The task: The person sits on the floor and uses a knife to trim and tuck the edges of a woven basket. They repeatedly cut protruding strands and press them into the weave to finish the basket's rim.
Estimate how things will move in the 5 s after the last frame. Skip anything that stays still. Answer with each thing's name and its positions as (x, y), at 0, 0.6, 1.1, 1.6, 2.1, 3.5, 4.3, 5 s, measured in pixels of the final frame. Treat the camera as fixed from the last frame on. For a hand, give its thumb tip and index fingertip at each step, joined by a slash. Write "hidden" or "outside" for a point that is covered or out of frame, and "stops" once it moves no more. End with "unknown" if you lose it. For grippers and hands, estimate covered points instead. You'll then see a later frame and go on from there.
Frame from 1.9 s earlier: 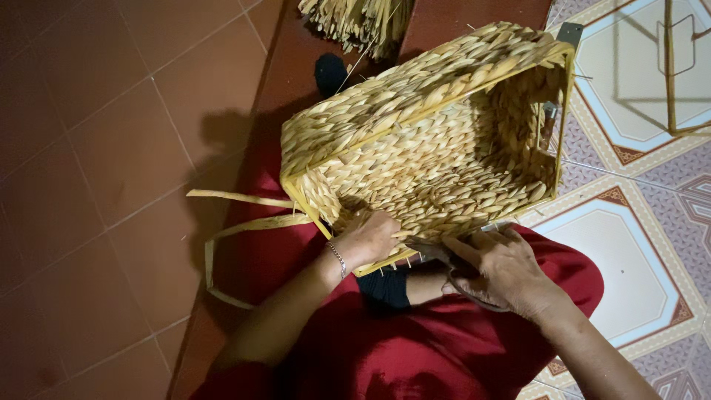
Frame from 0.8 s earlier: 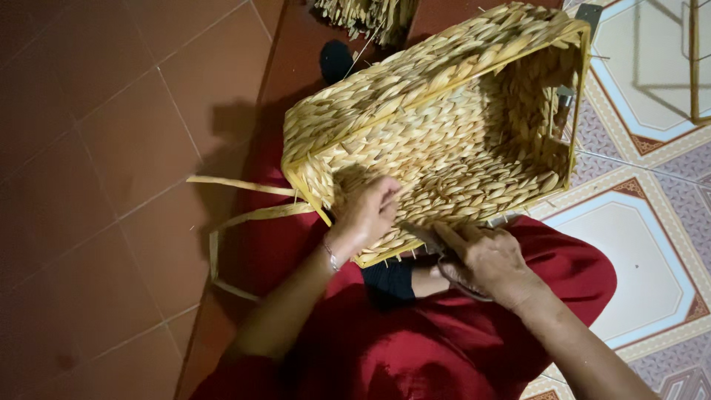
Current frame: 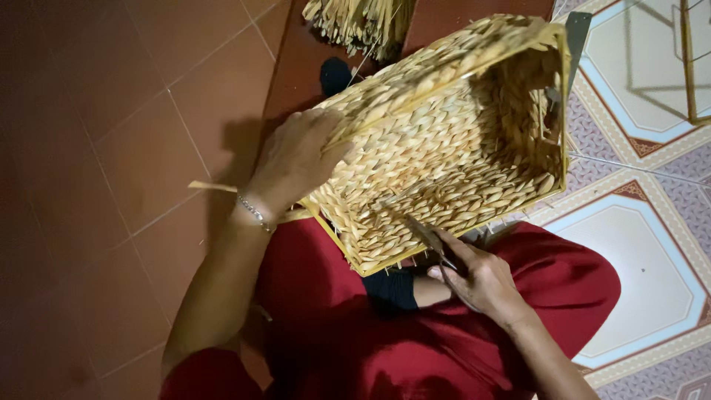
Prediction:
woven rectangular basket: (439, 139) (440, 150) (488, 106) (475, 111) (455, 110) (447, 113) (486, 104) (482, 104)
dark metal scissors: (442, 250) (494, 238) (581, 222) (610, 187) (539, 200) (548, 208) (618, 231) (449, 209)
left hand: (349, 146)/(339, 117) (351, 137)/(346, 112) (353, 140)/(351, 118) (370, 171)/(373, 158) (374, 168)/(375, 154) (378, 108)/(377, 79) (410, 188)/(384, 151) (397, 197)/(374, 163)
right hand: (434, 273)/(444, 230) (483, 255)/(492, 229) (566, 247)/(586, 209) (599, 203)/(604, 178) (519, 206)/(544, 189) (561, 209)/(535, 212) (592, 234)/(622, 209) (440, 223)/(443, 187)

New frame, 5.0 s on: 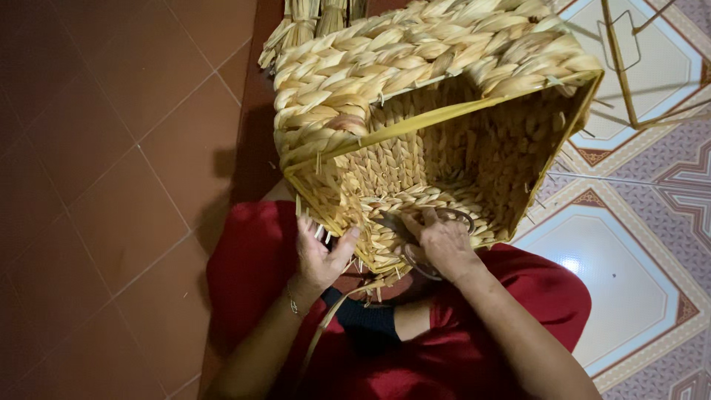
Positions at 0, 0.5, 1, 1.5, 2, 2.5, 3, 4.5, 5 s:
left hand: (355, 233)/(327, 203) (359, 234)/(337, 208) (358, 232)/(330, 224) (357, 235)/(338, 209) (356, 236)/(343, 211) (359, 237)/(350, 218) (358, 238)/(354, 222) (361, 242)/(349, 217) (359, 241)/(342, 211)
right hand: (406, 249)/(404, 212) (415, 233)/(397, 209) (402, 242)/(401, 211) (395, 248)/(411, 229) (391, 244)/(405, 219) (397, 248)/(416, 230) (403, 239)/(407, 196) (409, 237)/(418, 199) (411, 233)/(422, 205)

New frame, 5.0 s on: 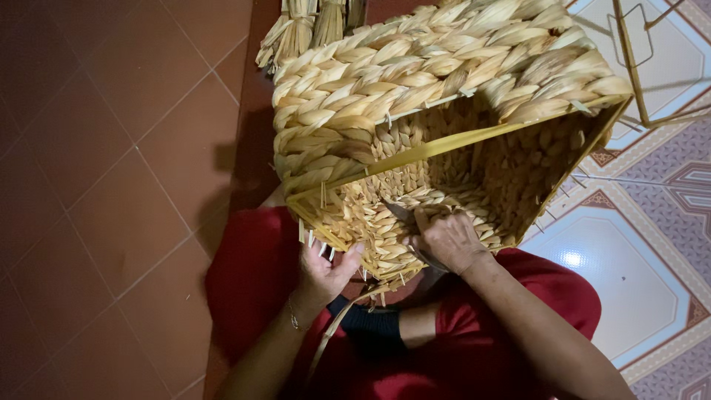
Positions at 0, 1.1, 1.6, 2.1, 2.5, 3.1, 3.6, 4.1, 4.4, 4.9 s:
woven rectangular basket: (435, 133) (438, 136) (424, 136) (427, 135) (419, 140) (413, 144) (414, 142) (416, 145) (416, 142) (409, 141)
dark metal scissors: (416, 226) (415, 227) (418, 227) (397, 232) (397, 230) (395, 232) stops
left hand: (359, 251)/(342, 220) (361, 252)/(348, 226) (359, 251)/(347, 226) (327, 243)/(321, 202) (311, 208)/(320, 181) (334, 210)/(344, 190) stops
right hand: (412, 237)/(424, 206) (408, 244)/(435, 235) (404, 240)/(416, 209) (386, 242)/(385, 218) (388, 238)/(391, 214) (387, 240)/(389, 214) (386, 242)/(389, 217) (384, 241)/(385, 215) (388, 242)/(386, 214) (383, 235)/(382, 226)

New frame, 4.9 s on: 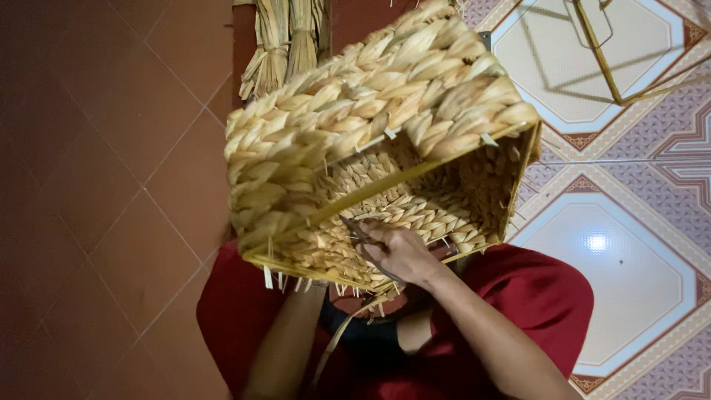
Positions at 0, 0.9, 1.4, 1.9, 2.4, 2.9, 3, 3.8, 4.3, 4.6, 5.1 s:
woven rectangular basket: (381, 150) (386, 138) (379, 124) (389, 141) (385, 148) (385, 143) (384, 141) (391, 142) (390, 138) (391, 136) (386, 140)
dark metal scissors: (371, 243) (383, 247) (380, 289) (380, 289) (378, 291) (396, 306) (389, 300) (384, 296) (369, 296) (369, 289) (382, 289)
left hand: (314, 226)/(325, 209) (312, 214)/(324, 197) (308, 224)/(321, 201) (316, 231)/(307, 185) (283, 189)/(285, 153) (274, 188)/(282, 154) (278, 188)/(286, 156) (288, 195)/(294, 164) (281, 190)/(294, 162) (288, 191)/(295, 166) (276, 187)/(295, 159)
right hand: (363, 250)/(364, 240) (370, 262)/(373, 229) (369, 303)/(368, 257) (371, 304)/(374, 260) (368, 308)/(372, 261) (386, 316)/(385, 273) (381, 315)/(378, 274) (375, 306)/(370, 263) (355, 307)/(359, 259) (361, 302)/(363, 261) (372, 302)/(373, 258)

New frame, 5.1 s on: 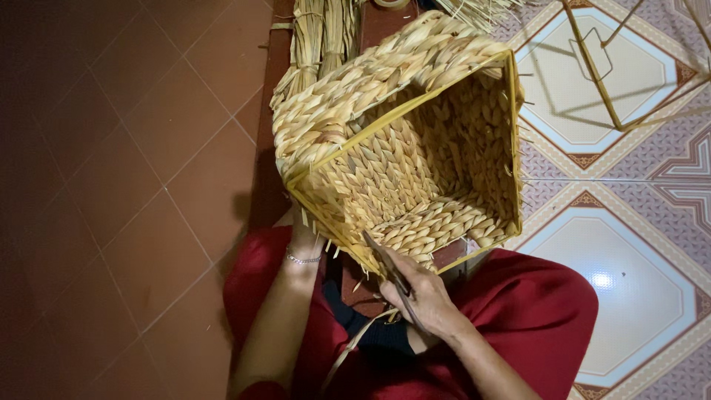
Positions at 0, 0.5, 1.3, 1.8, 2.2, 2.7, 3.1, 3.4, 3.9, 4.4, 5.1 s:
woven rectangular basket: (404, 146) (404, 145) (406, 146) (414, 156) (415, 152) (413, 153) (411, 155) (410, 157) (414, 161) stops
dark metal scissors: (394, 274) (396, 272) (387, 272) (381, 271) (383, 267) (380, 264) (400, 249) (381, 250) (388, 250) (388, 251) (395, 250)
right hand: (384, 284)/(387, 247) (388, 280)/(380, 244) (380, 281)/(376, 243) (375, 282)/(377, 241) (376, 277)/(378, 244) (380, 278)/(379, 240) (388, 256)/(393, 221) (372, 263)/(377, 215) (373, 263)/(370, 219) stops

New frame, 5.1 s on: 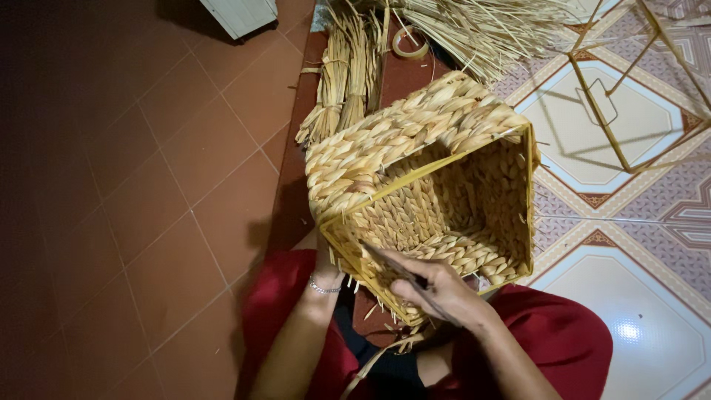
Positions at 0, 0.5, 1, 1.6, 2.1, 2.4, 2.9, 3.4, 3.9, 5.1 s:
dark metal scissors: (409, 276) (402, 271) (402, 264) (394, 268) (389, 264) (389, 264) (387, 262) (387, 256) (391, 266) (384, 258)
left hand: (322, 212)/(348, 192) (332, 209)/(349, 191) (334, 209)/(349, 191) (337, 210)/(354, 192) (336, 209)/(355, 193) (339, 210)/(353, 190) (339, 208)/(357, 193) (337, 208)/(351, 192) (346, 210)/(356, 188) (345, 210)/(359, 192)
right hand: (389, 286)/(381, 248) (387, 269)/(382, 242) (388, 264)/(384, 233) (379, 268)/(376, 236) (379, 262)/(375, 240) (383, 264)/(380, 242) (379, 261)/(375, 239) (382, 257)/(380, 246) (383, 269)/(383, 245) (381, 259)/(383, 258)

